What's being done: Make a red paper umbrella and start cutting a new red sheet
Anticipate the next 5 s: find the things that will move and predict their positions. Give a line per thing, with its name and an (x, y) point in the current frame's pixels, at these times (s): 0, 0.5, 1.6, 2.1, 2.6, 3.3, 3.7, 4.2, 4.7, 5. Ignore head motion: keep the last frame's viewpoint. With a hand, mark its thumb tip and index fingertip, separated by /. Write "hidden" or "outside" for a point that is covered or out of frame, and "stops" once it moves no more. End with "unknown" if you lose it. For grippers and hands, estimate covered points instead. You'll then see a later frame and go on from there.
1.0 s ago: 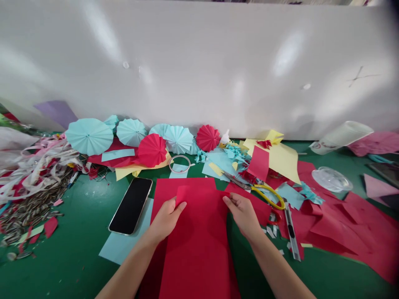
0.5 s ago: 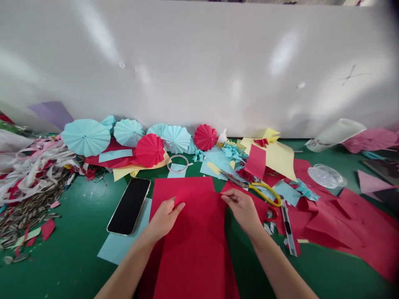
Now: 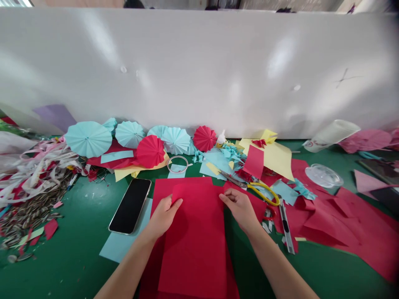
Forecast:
folded red paper sheet: (194, 236) (198, 235) (197, 239) (198, 260) (194, 272) (203, 225) (197, 218) (194, 217) (198, 216) (197, 215)
left hand: (184, 197)/(178, 210) (183, 197)/(184, 207) (146, 193)/(134, 176) (199, 217)/(201, 214) (195, 215)/(196, 222) (187, 208)/(190, 205) (183, 204)/(188, 207) (171, 197)/(171, 210) (168, 192)/(171, 198) (181, 211)/(175, 194)
right hand: (218, 195)/(222, 200) (215, 197)/(221, 203) (213, 199)/(218, 204) (206, 213)/(204, 219) (203, 217)/(199, 226) (229, 195)/(225, 200) (219, 200)/(218, 204) (217, 203)/(218, 213) (219, 200)/(223, 212) (219, 201)/(225, 213)

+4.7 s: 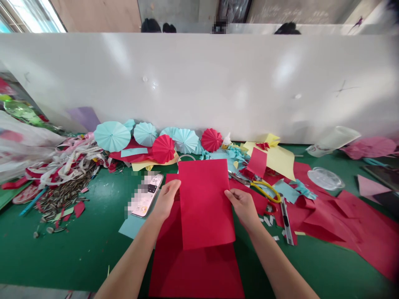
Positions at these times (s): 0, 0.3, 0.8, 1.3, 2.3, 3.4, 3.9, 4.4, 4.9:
folded red paper sheet: (206, 203) (205, 202) (201, 221) (198, 225) (180, 223) (184, 221) stops
left hand: (181, 181)/(182, 187) (191, 197)/(186, 185) (207, 184)/(203, 173) (196, 175)/(196, 178) (194, 207)/(201, 190) (201, 202)/(204, 183) (199, 196)/(202, 182) stops
right hand: (225, 190)/(227, 202) (225, 191)/(229, 202) (215, 199)/(221, 210) (215, 212)/(221, 223) (204, 242)/(198, 215) (201, 203)/(203, 188) (206, 193)/(202, 184) (213, 221)/(207, 219) (217, 266)/(212, 267)

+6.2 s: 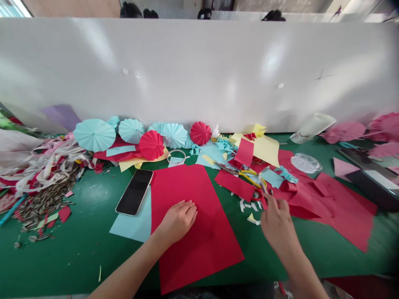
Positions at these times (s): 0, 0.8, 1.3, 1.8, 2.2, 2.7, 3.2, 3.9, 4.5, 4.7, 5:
folded red paper sheet: (175, 208) (172, 203) (174, 202) (178, 203) (180, 202) (187, 197) (166, 187) (156, 193) (166, 192) (169, 188) (170, 185)
silver utility knife: (266, 194) (214, 187) (214, 187) (214, 187) (214, 187) (214, 187) (214, 187) (214, 185) (217, 185) stops
left hand: (195, 213)/(198, 208) (193, 220)/(195, 216) (195, 224)/(194, 228) (202, 237)/(199, 243) (195, 202)/(199, 191) (185, 173)/(193, 178) (162, 151)/(166, 153) (161, 156)/(167, 154) (191, 200)/(189, 176) (193, 195)/(189, 173) (192, 188)/(191, 174)
right hand: (267, 208)/(261, 194) (204, 214)/(199, 218) (200, 211)/(198, 215) (199, 189)/(198, 193) (197, 168)/(195, 169) (198, 175)/(198, 186) (200, 184)/(205, 190) (213, 191)/(211, 194) (223, 192)/(214, 189) (221, 190)/(213, 185) (215, 183)/(212, 179)

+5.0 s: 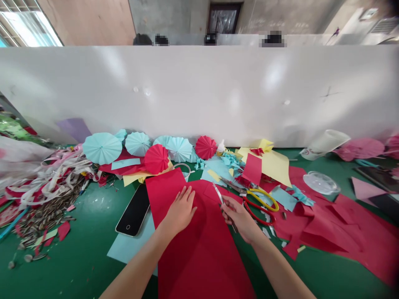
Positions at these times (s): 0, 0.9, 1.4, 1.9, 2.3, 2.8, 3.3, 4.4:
silver utility knife: (224, 206) (207, 214) (206, 218) (206, 218) (214, 214) (244, 192) (223, 213) (226, 229)
left hand: (196, 207)/(196, 192) (189, 208)/(192, 199) (188, 207)/(193, 202) (186, 206)/(190, 207) (200, 219)/(201, 221) (199, 225)/(199, 210) (196, 224)/(197, 213) (198, 223)/(197, 214)
right hand: (222, 204)/(218, 199) (210, 218)/(202, 214) (210, 222)/(200, 218) (211, 221)/(201, 216) (208, 219)/(209, 221) (236, 195)/(239, 193) (226, 218)/(221, 215) (228, 231)/(224, 232)

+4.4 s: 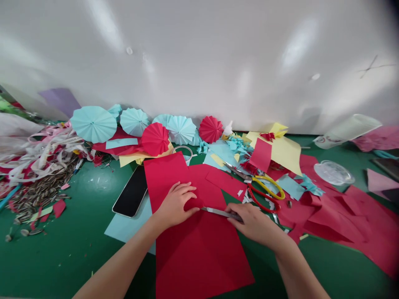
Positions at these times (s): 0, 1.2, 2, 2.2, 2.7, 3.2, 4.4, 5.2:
folded red paper sheet: (171, 190) (168, 202) (169, 202) (169, 201) (170, 206) hidden hidden hidden
silver utility knife: (229, 215) (223, 235) (221, 239) (220, 239) (220, 244) (221, 244) (222, 239) (218, 231)
left hand: (199, 208)/(198, 198) (197, 217)/(198, 195) (199, 220)/(194, 192) (199, 221)/(194, 193) (204, 229)/(194, 195) unknown
right hand: (230, 217)/(226, 217) (230, 243)/(214, 228) (230, 250)/(211, 235) (230, 251)/(212, 236) (231, 255)/(215, 243) (233, 254)/(218, 245) (232, 247)/(217, 239) (227, 239)/(213, 231)

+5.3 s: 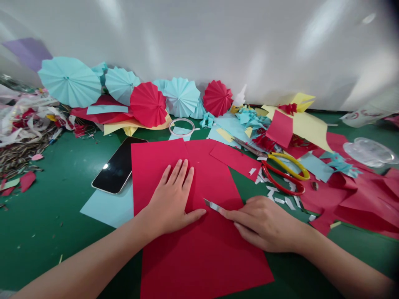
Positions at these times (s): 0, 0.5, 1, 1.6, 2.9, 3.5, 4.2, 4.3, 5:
folded red paper sheet: hidden (162, 180) hidden hidden (164, 204) hidden hidden hidden (164, 203)
silver utility knife: (224, 212) (224, 209) (222, 205) (217, 195) (226, 220) (226, 217) (224, 209) (225, 208) (228, 219)
right hand: (237, 222)/(218, 212) (236, 220)/(219, 211) (233, 215)/(216, 204) (227, 204)/(213, 193) (241, 232)/(219, 217) (241, 228)/(221, 214) (237, 220)/(218, 206) (238, 221)/(219, 207) (243, 231)/(223, 219)

